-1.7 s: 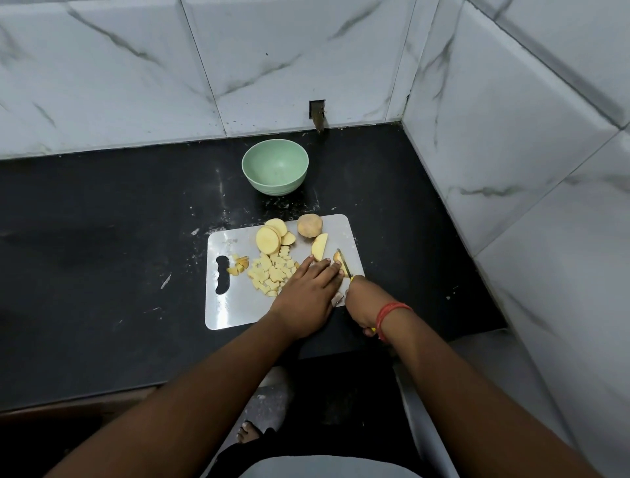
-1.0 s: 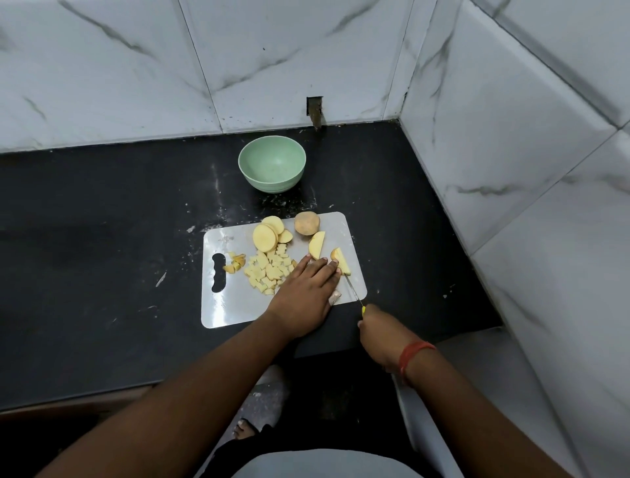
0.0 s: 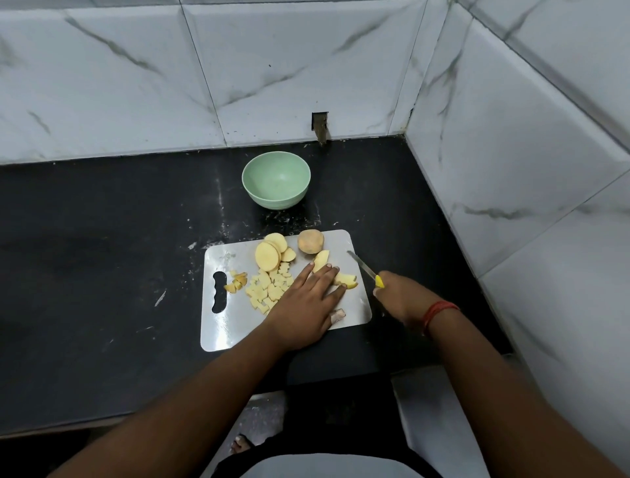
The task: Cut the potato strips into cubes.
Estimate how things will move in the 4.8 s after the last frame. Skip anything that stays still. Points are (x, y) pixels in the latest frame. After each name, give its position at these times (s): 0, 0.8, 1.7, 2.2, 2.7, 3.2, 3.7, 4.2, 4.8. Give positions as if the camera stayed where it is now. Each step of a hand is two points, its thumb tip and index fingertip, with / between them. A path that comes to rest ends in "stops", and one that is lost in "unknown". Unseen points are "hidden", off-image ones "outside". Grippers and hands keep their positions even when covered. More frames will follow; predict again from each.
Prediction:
yellow-handled knife: (373, 275) (364, 296) (366, 304) (360, 296) (366, 308) (357, 312) (351, 305) (358, 321) (350, 305)
left hand: (340, 310)/(339, 283) (345, 310)/(343, 279) (347, 309)/(346, 280) (343, 306)/(343, 281) (340, 311)/(340, 282) (337, 312)/(336, 283) (334, 311)/(329, 283) stops
right hand: (376, 288)/(377, 292) (371, 319)/(369, 313) (371, 329)/(372, 320) (369, 326)/(366, 316) (370, 326)/(373, 322) (362, 336)/(365, 329) (357, 329)/(359, 321) (362, 341)/(365, 338) (358, 326)/(356, 320)

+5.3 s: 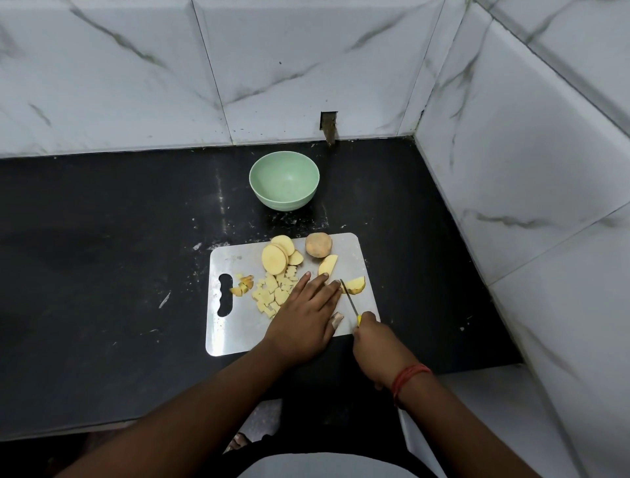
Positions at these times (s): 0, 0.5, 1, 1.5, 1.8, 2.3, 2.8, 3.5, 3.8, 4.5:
yellow-handled knife: (355, 311) (356, 324) (393, 297) (386, 297) (376, 293) (384, 296) (369, 284) (361, 261) (360, 262) (361, 289)
half-moon potato piece: (328, 265) (328, 265) (328, 265) (328, 265) (328, 263) (336, 268) (341, 274) (349, 275) (350, 276) (352, 286)
left hand: (339, 314)/(337, 288) (340, 314)/(336, 289) (369, 317)/(371, 286) (337, 323)/(333, 295) (330, 288)/(322, 272) (327, 273)/(321, 260) (340, 275)/(333, 263) (341, 287)/(341, 279) (343, 289)/(340, 279) (343, 298)/(344, 276)
right hand: (364, 334)/(362, 328) (361, 346)/(363, 339) (388, 311)/(394, 322) (380, 311)/(386, 323) (371, 307)/(377, 318) (379, 309)/(386, 321) (365, 300)/(364, 305) (352, 277)/(355, 279) (352, 276)/(356, 280) (361, 306)/(363, 306)

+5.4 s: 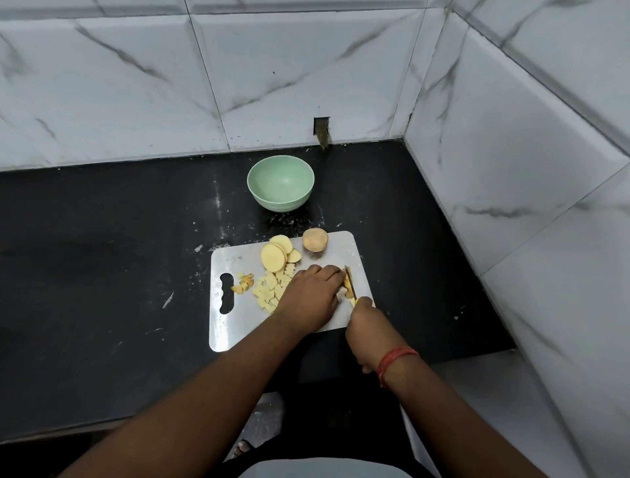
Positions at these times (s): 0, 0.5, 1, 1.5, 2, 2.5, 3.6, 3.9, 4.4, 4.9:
yellow-handled knife: (354, 297) (352, 295) (354, 294) (361, 303) (382, 309) (363, 275) (356, 269) (363, 271) (363, 272) (355, 291)
half-moon potato piece: (348, 284) (349, 282) (350, 288) (353, 295) (342, 277) (327, 253) (349, 286) (351, 291) (347, 279) (346, 282)
left hand: (336, 291)/(341, 273) (333, 290)/(340, 271) (339, 288)/(352, 276) (341, 284)/(356, 281) (330, 270)/(338, 264) (330, 251)/(324, 248) (340, 308)/(341, 281) (343, 309)/(343, 286) (344, 313)/(348, 289) (343, 308)/(345, 290)
right hand: (363, 330)/(362, 312) (352, 317)/(356, 305) (366, 315)/(362, 310) (371, 324)/(369, 317) (381, 325)/(387, 332) (357, 297)/(350, 289) (350, 277)/(358, 279) (359, 276)/(365, 285) (364, 284)/(363, 286) (364, 309)/(364, 302)

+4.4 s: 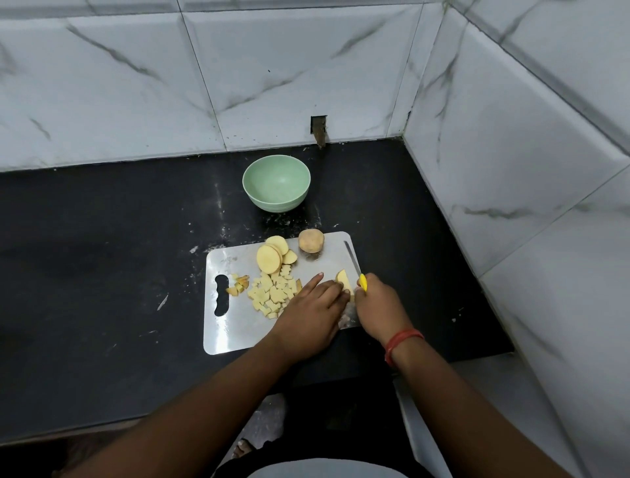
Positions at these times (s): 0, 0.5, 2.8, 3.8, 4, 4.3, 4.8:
yellow-handled knife: (359, 274) (351, 293) (356, 308) (375, 337) (385, 309) (362, 278) (342, 269)
left hand: (340, 315)/(344, 291) (338, 310)/(341, 292) (330, 295)/(337, 296) (330, 299)/(340, 296) (330, 302)/(338, 299) (339, 304)/(344, 296) (340, 310)/(348, 294)
right hand: (359, 286)/(359, 288) (360, 312)/(360, 304) (352, 349)/(355, 349) (377, 356)/(377, 357) (379, 323)/(382, 327) (364, 289)/(364, 291) (352, 287)/(340, 280)

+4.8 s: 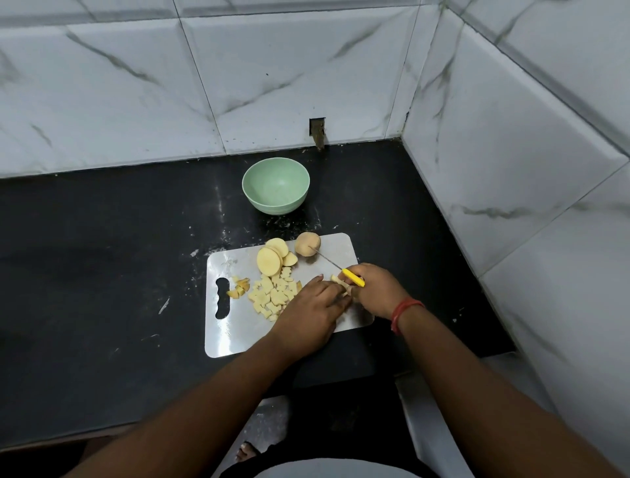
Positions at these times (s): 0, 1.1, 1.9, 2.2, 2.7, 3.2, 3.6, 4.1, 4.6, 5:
yellow-handled knife: (343, 270) (355, 260) (358, 290) (356, 294) (362, 317) (351, 301) (352, 305) (363, 311) (345, 301) (342, 304)
left hand: (341, 311)/(348, 295) (333, 294)/(330, 290) (332, 294)/(336, 279) (335, 291)/(333, 277) (334, 291)/(333, 275) (333, 289)/(330, 275) (332, 286)/(329, 272) (331, 289)/(326, 267) (327, 287)/(322, 272) (325, 284)/(321, 272)
right hand: (352, 288)/(340, 281) (360, 283)/(351, 277) (358, 303)/(363, 303) (358, 308)/(364, 309) (367, 339)/(373, 333) (360, 324)/(361, 317) (363, 330)/(364, 318) (362, 330)/(369, 327) (358, 328)/(356, 318) (355, 332)/(355, 319)

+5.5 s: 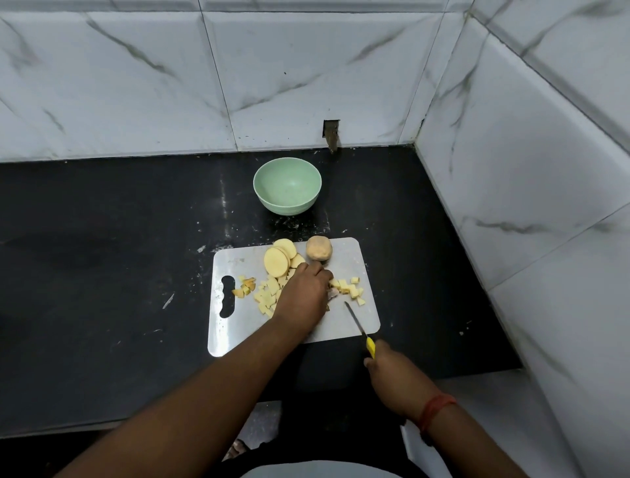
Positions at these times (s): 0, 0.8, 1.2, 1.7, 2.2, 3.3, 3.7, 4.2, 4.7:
yellow-handled knife: (365, 336) (374, 280) (335, 276) (332, 260) (327, 265) (389, 250) (361, 254) (367, 270) (363, 288)
round potato slice: (276, 261) (276, 261) (280, 266) (279, 258) (278, 262) (364, 282) (349, 286) stops
left hand: (328, 287)/(329, 273) (324, 286)/(318, 282) (285, 267)/(279, 259) (285, 268)/(272, 238) (292, 276)/(272, 244) (358, 315)/(354, 288) (334, 318)/(334, 298) (346, 317)/(345, 296) (348, 313)/(348, 292)
right hand: (365, 356)/(370, 356) (368, 297)/(371, 305) (343, 293)/(340, 292) (335, 274)/(330, 277) (332, 278)/(326, 279) (374, 273)/(373, 266) (363, 277)/(358, 273) (369, 285)/(366, 288) (369, 306)/(372, 297)

